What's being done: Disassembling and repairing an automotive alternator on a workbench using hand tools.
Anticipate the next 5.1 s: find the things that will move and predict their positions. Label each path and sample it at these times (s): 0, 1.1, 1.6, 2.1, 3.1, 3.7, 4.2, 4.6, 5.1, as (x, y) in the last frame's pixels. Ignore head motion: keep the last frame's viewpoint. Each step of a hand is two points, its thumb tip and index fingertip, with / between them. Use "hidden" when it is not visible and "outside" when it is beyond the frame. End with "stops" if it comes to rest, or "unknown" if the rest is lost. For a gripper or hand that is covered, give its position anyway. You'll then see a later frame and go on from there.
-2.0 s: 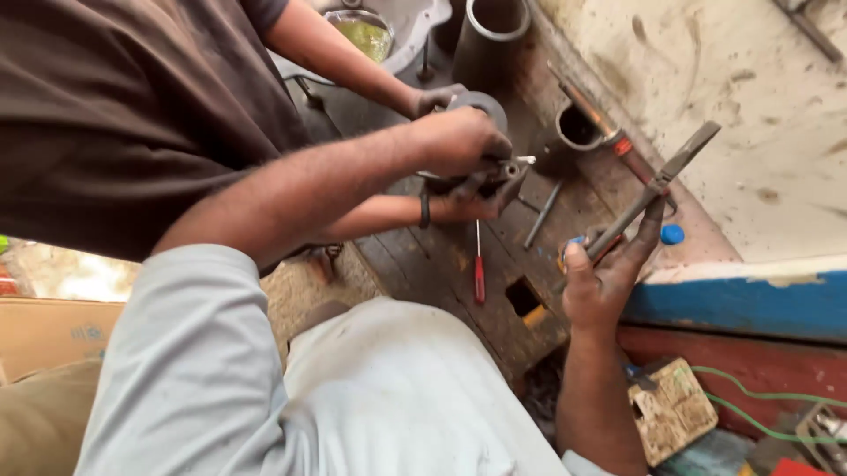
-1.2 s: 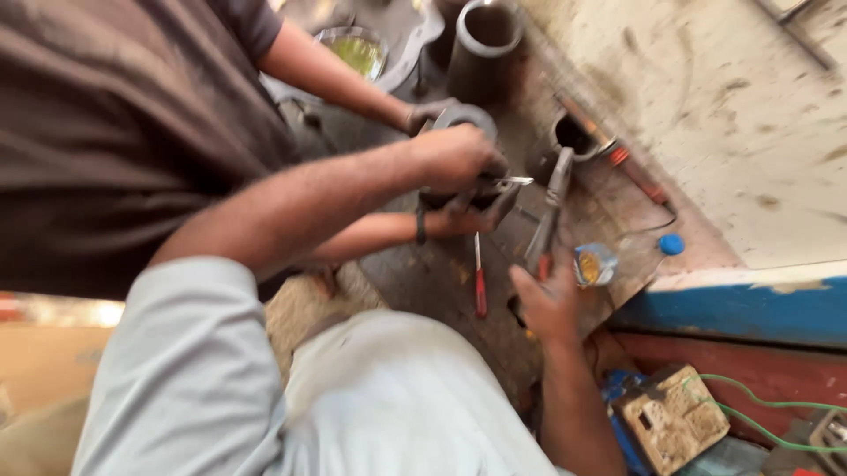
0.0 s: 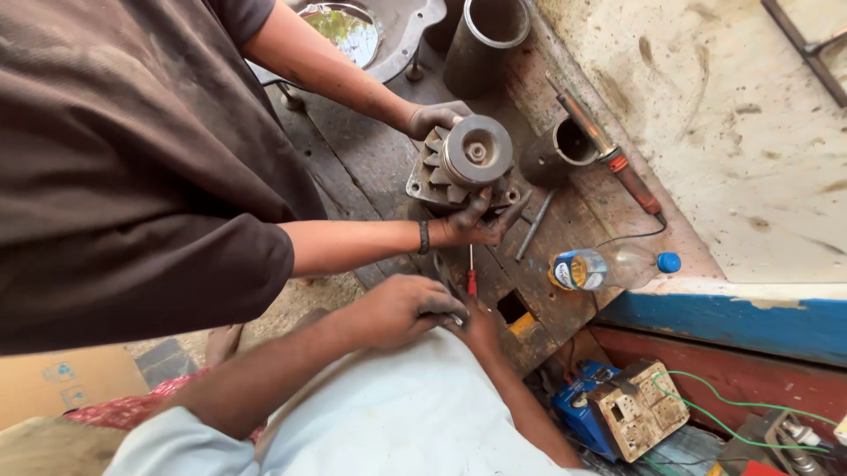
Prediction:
red-handled screwdriver: (471, 274) (608, 294) (536, 178) (503, 175) (447, 113) (425, 107) (470, 130) (463, 128) (453, 124)
long thin metal bolt: (454, 317) (453, 243) stops
left hand: (445, 323)/(461, 316) (428, 255)/(428, 233) (440, 201)/(415, 155) (435, 192)/(414, 155) (435, 192)/(414, 151) (454, 191)/(431, 102) (514, 174)/(523, 147) (529, 156)/(522, 112) (500, 131)/(496, 98)
right hand: (440, 321)/(460, 292) (690, 304)/(706, 294) (627, 159)/(650, 155) (600, 171)/(616, 157) (575, 85)/(553, 93) (540, 43)/(513, 69) (522, 53)/(500, 42) (517, 88)/(492, 105) (477, 29)/(468, 13)

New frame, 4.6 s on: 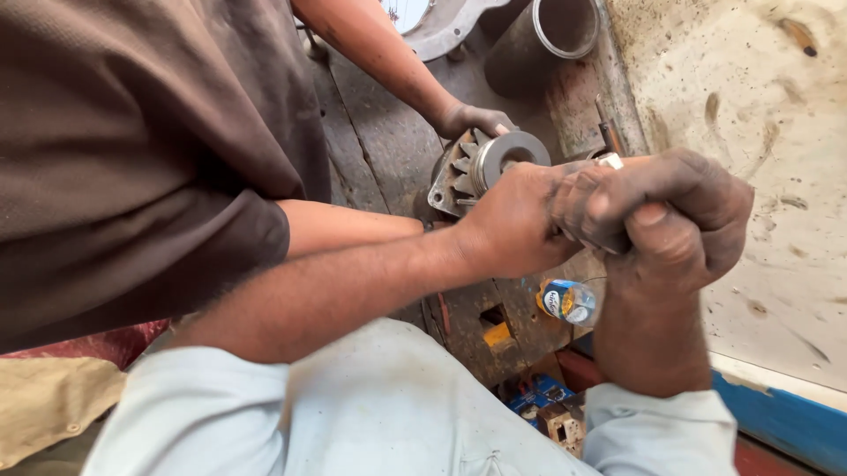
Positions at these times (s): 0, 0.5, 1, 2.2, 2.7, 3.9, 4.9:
red-handled screwdriver: (569, 214) (553, 178) (556, 205) (576, 225) (572, 218) (576, 221) (561, 179)
left hand: (601, 239)/(613, 191) (573, 193)/(583, 155) (586, 222)/(589, 201) (590, 245)/(608, 200) (589, 237)/(590, 218) (597, 251)/(612, 219) (602, 184)/(592, 144)
right hand: (659, 204)/(614, 201) (642, 115)/(631, 83) (662, 154)/(631, 139) (705, 201)/(676, 180) (683, 191)/(653, 176) (710, 190)/(648, 205) (591, 160)/(574, 201)

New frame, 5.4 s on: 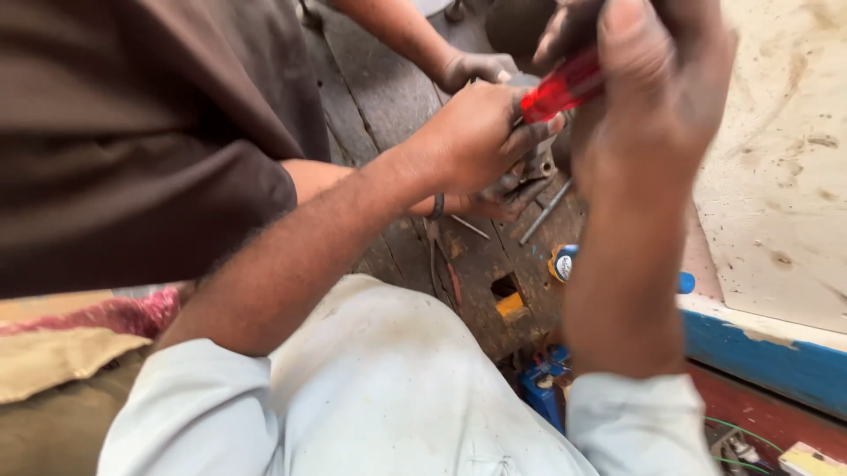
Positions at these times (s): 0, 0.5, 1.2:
red-handled screwdriver: (536, 104) (560, 117) (563, 113)
left hand: (559, 128)/(544, 132) (542, 139)/(556, 124) (586, 138)/(578, 61)
right hand: (620, 54)/(584, 77) (653, 52)/(606, 76) outside/(616, 48)

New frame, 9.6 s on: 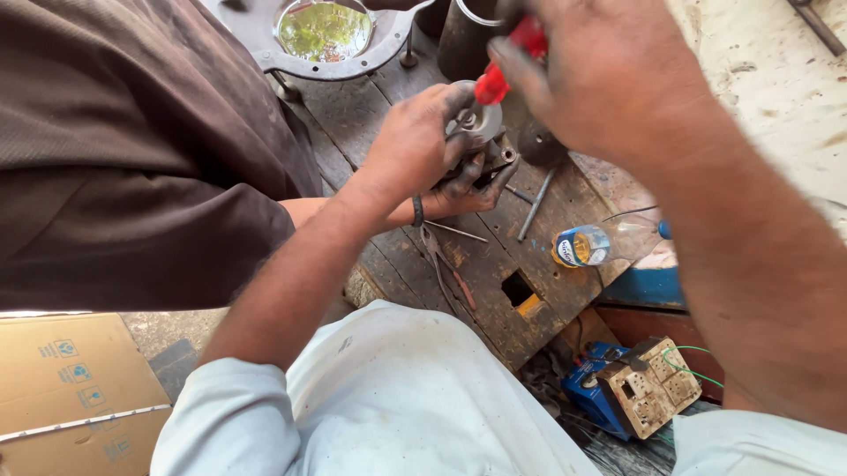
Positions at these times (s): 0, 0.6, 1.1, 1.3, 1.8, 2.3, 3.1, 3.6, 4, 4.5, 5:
red-handled screwdriver: (490, 87) (492, 85) (497, 108) (495, 106) (498, 101) (487, 118) (663, 245) (631, 288) (607, 284) (505, 273) (523, 274)
left hand: (470, 131)/(472, 103) (474, 116)/(456, 104) (427, 173)/(414, 157) (431, 175)/(416, 159) (436, 168)/(418, 156) (436, 165)/(419, 156) (441, 153)/(422, 143) (456, 148)/(445, 140) (409, 32)/(400, 25) (368, 22)/(362, 13) (441, 51)/(420, 18)
right hand: (512, 82)/(514, 33) (459, 106)/(479, 84) (454, 127)/(461, 104) (456, 127)/(447, 99) (451, 124)/(453, 99) (448, 134)/(442, 118) (603, 218)/(583, 201) (591, 265)/(574, 255) (567, 277)/(554, 274) (509, 301)/(509, 294) (515, 295)/(519, 291)

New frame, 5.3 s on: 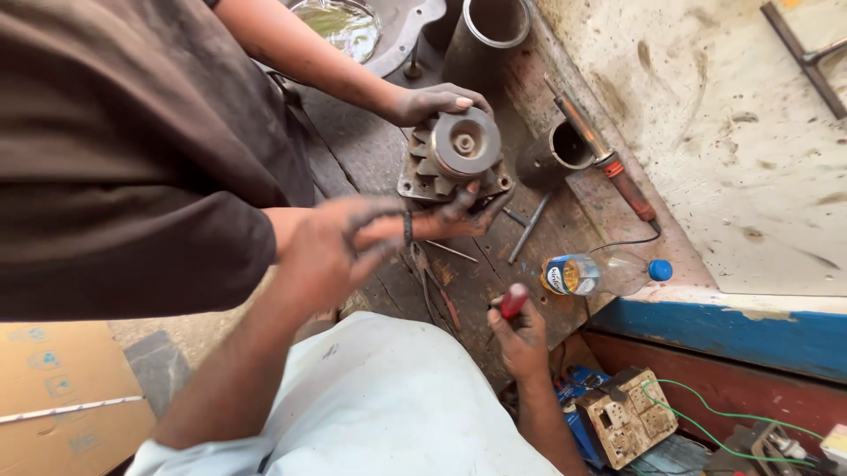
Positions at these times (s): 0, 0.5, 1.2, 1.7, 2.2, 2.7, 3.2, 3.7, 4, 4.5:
red-handled screwdriver: (508, 305) (488, 326) (530, 330) (569, 322) (550, 315) (523, 311) (516, 298) (515, 307) (566, 324) (488, 295)
left hand: (398, 245)/(400, 208) (343, 305)/(358, 264) (372, 225)/(365, 168) (438, 211)/(391, 154) (461, 213)/(417, 149) (450, 209)/(411, 152) (437, 218)/(410, 167) (415, 199)/(408, 174) (402, 192)/(393, 170) (397, 195)/(391, 173)
right hand: (491, 315)/(497, 303) (484, 326)/(496, 315) (551, 343)/(616, 346) (595, 336)/(646, 341) (567, 329)/(608, 325) (530, 326)/(556, 318) (531, 313)/(552, 300) (534, 321)/(556, 310) (582, 345)/(600, 349) (492, 306)/(506, 306)

